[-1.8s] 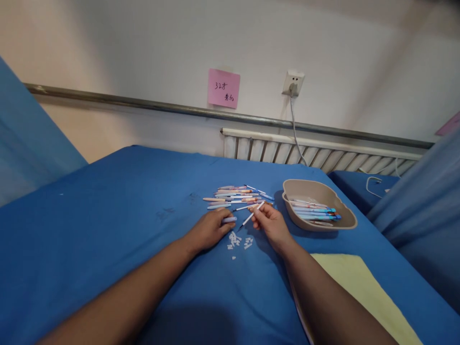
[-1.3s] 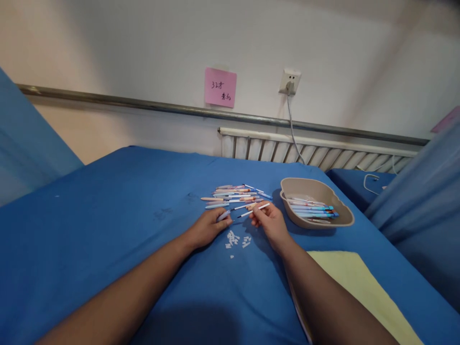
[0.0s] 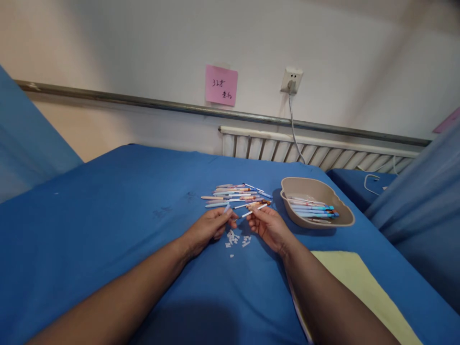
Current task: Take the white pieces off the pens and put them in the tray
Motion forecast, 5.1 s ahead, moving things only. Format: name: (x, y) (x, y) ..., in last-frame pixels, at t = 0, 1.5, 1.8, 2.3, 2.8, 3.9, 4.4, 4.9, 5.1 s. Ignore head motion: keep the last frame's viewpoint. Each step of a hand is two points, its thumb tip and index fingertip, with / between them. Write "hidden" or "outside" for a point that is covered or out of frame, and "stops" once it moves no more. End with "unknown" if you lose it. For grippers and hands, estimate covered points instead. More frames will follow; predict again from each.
lavender pen barrel: (225, 212) (230, 222) (231, 225) (225, 237) (226, 236) (225, 227) (219, 216) stops
white pen refill: (254, 211) (256, 209) (252, 213) (241, 217) (243, 216) (234, 206) (224, 196) stops
left hand: (234, 210)/(237, 218) (238, 217)/(240, 228) (239, 220)/(240, 232) (240, 219)/(243, 231) (240, 221)/(242, 231) (233, 215)/(236, 219) (225, 205)/(228, 207) (222, 203)/(225, 204) (223, 203)/(228, 206)
right hand: (254, 207)/(252, 212) (255, 207)/(253, 209) (246, 215)/(248, 217) (250, 211)/(243, 206) (246, 214)/(241, 207) (270, 223)/(268, 218) (266, 216)/(268, 204) (260, 207)/(256, 202) (254, 208)/(252, 206)

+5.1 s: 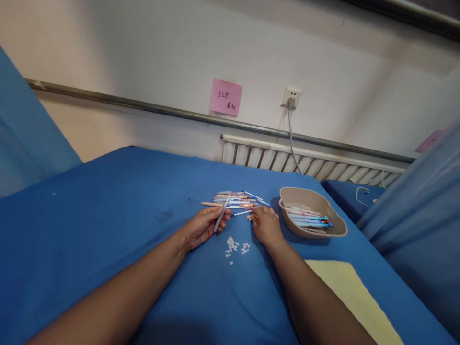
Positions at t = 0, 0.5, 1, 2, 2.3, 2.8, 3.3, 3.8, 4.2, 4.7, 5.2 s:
lavender pen barrel: (219, 219) (221, 224) (226, 220) (228, 227) (230, 228) (233, 226) (226, 222) (233, 223) (229, 225) (232, 225) (221, 223)
white pen refill: (227, 200) (230, 206) (236, 212) hidden hidden hidden hidden hidden hidden hidden hidden
orange patterned pen top: (251, 217) (253, 221) (249, 207) (245, 222) (247, 224) (248, 223) (250, 221) (250, 221) (249, 223) (244, 220) (233, 203)
left hand: (226, 210)/(230, 213) (228, 213)/(233, 217) (235, 221)/(234, 222) (238, 229)/(239, 229) (238, 229)/(239, 231) (235, 218)/(230, 227) (235, 221)/(232, 222) (235, 220)/(233, 223) (239, 229)/(239, 225) (239, 227)/(239, 228) (231, 212)/(232, 217)
right hand: (254, 216)/(252, 214) (253, 221)/(255, 221) (255, 212)/(253, 212) (246, 222)/(247, 222) (243, 226)/(243, 226) (243, 225)/(242, 224) (244, 222)/(244, 223) (244, 223)/(243, 223) (243, 226)/(243, 221) (243, 224)/(244, 220) (261, 219)/(264, 224)

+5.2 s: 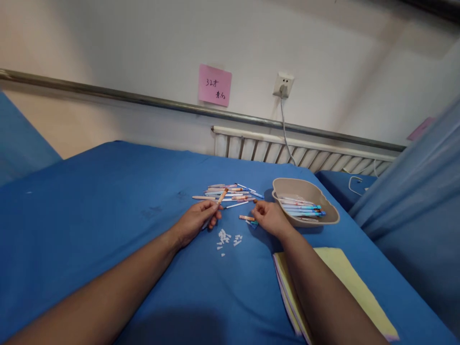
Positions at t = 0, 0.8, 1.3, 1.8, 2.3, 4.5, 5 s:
lavender pen barrel: (211, 217) (217, 219) (219, 221) (222, 225) (222, 224) hidden (292, 211)
orange patterned pen top: (223, 196) (231, 212) (233, 217) (236, 218) (237, 217) hidden (309, 212)
blue pen topper: hidden hidden (244, 215) (247, 214) (249, 210) hidden (323, 214)
left hand: (221, 206)/(223, 210) (226, 220)/(230, 218) (227, 222)/(231, 220) (231, 226)/(233, 228) (232, 223)/(232, 229) (305, 198)/(301, 197) (217, 206)/(215, 209)
right hand: (253, 211)/(256, 216) (252, 208)/(252, 207) (248, 213)/(246, 210) (248, 208)/(248, 213) (259, 200)/(246, 208) unknown

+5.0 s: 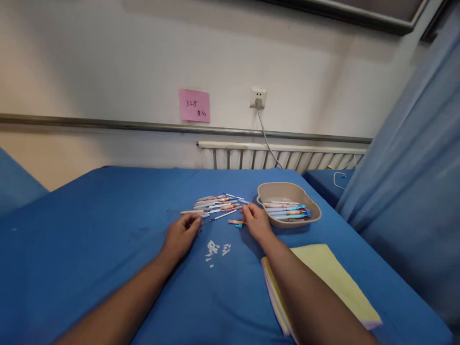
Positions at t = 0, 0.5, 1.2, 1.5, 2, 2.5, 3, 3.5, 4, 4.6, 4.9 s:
orange patterned pen top: (235, 221) (232, 226) (221, 232) stops
white pen refill: (224, 215) (224, 215) (224, 215) (224, 215) (224, 215) (226, 220) (226, 215) (244, 209) (240, 212) stops
left hand: (204, 221)/(203, 223) (202, 219)/(203, 220) (188, 212)/(189, 214) (201, 222)/(203, 220) (207, 224)/(207, 225) (215, 220)/(218, 221) (221, 223)/(223, 223) (225, 221)/(223, 219) (227, 225)/(225, 219) stops
right hand: (244, 207)/(241, 215) (239, 231)/(241, 227) (234, 229)/(232, 228) (237, 225)/(235, 222) (236, 222)/(234, 221) (238, 218)/(235, 220) (227, 218)/(229, 216) (239, 207)/(241, 211) (235, 211)/(238, 213) stops

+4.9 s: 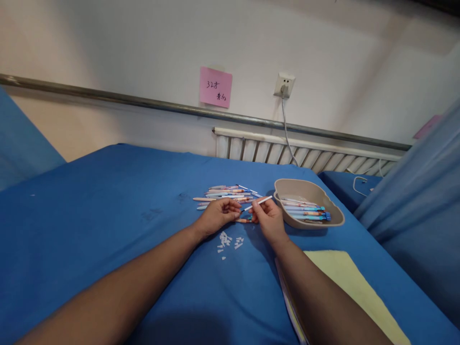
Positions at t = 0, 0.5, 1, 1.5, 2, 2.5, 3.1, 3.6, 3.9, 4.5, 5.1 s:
white pen refill: (257, 204) (254, 206) (256, 204) (262, 200) (260, 203) (260, 204) (253, 206) (245, 213) (248, 211) (229, 202) (219, 191)
light blue pen barrel: (212, 207) (212, 207) (212, 207) (212, 207) (214, 212) (223, 219) (227, 221) (233, 221) (235, 220) (223, 215) (213, 212)
left hand: (242, 216)/(240, 209) (243, 213)/(239, 206) (247, 210)/(240, 200) (207, 208)/(208, 204) (212, 215)/(213, 213) (226, 219)/(227, 221) (228, 222)/(229, 223) (232, 226)/(232, 225) (233, 226)/(235, 225) (227, 217)/(228, 215) (218, 210)/(218, 207)
right hand: (253, 202)/(254, 205) (249, 204)/(250, 209) (248, 204)/(250, 206) (255, 200)/(256, 203) (253, 202)/(253, 205) (250, 204)/(252, 206) (246, 208)/(247, 209) (245, 210)/(245, 210) (247, 209)/(250, 212) (274, 196)/(268, 202) (257, 207)/(255, 202)

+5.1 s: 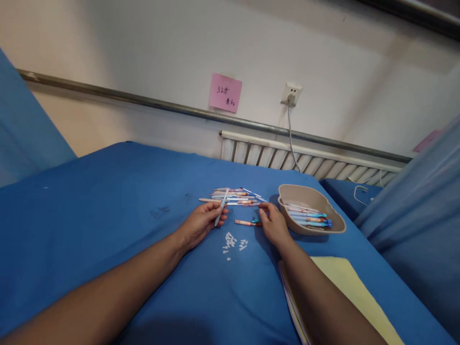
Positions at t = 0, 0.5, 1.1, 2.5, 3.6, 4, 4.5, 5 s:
white pen refill: (226, 193) (225, 193) (225, 195) (238, 216) hidden hidden hidden hidden
light blue pen barrel: (219, 213) (217, 214) (215, 214) (222, 216) (221, 218) (224, 214) (228, 217) (224, 223)
pale pink patterned pen top: hidden hidden (243, 205) (246, 215) (242, 219) (245, 217) (245, 218) (240, 222)
left hand: (225, 210)/(225, 208) (222, 209)/(223, 208) (221, 211)/(224, 209) (227, 217)/(230, 218) (229, 219)/(229, 214) (226, 213)/(224, 209) (228, 214)/(226, 220) (232, 224)/(231, 227)
right hand: (261, 210)/(259, 205) (260, 211)/(259, 203) (249, 208)/(246, 206) (246, 213)/(246, 215) (238, 220)/(236, 221) (241, 217)/(239, 219) (240, 219)/(238, 220) (234, 225)/(233, 225)

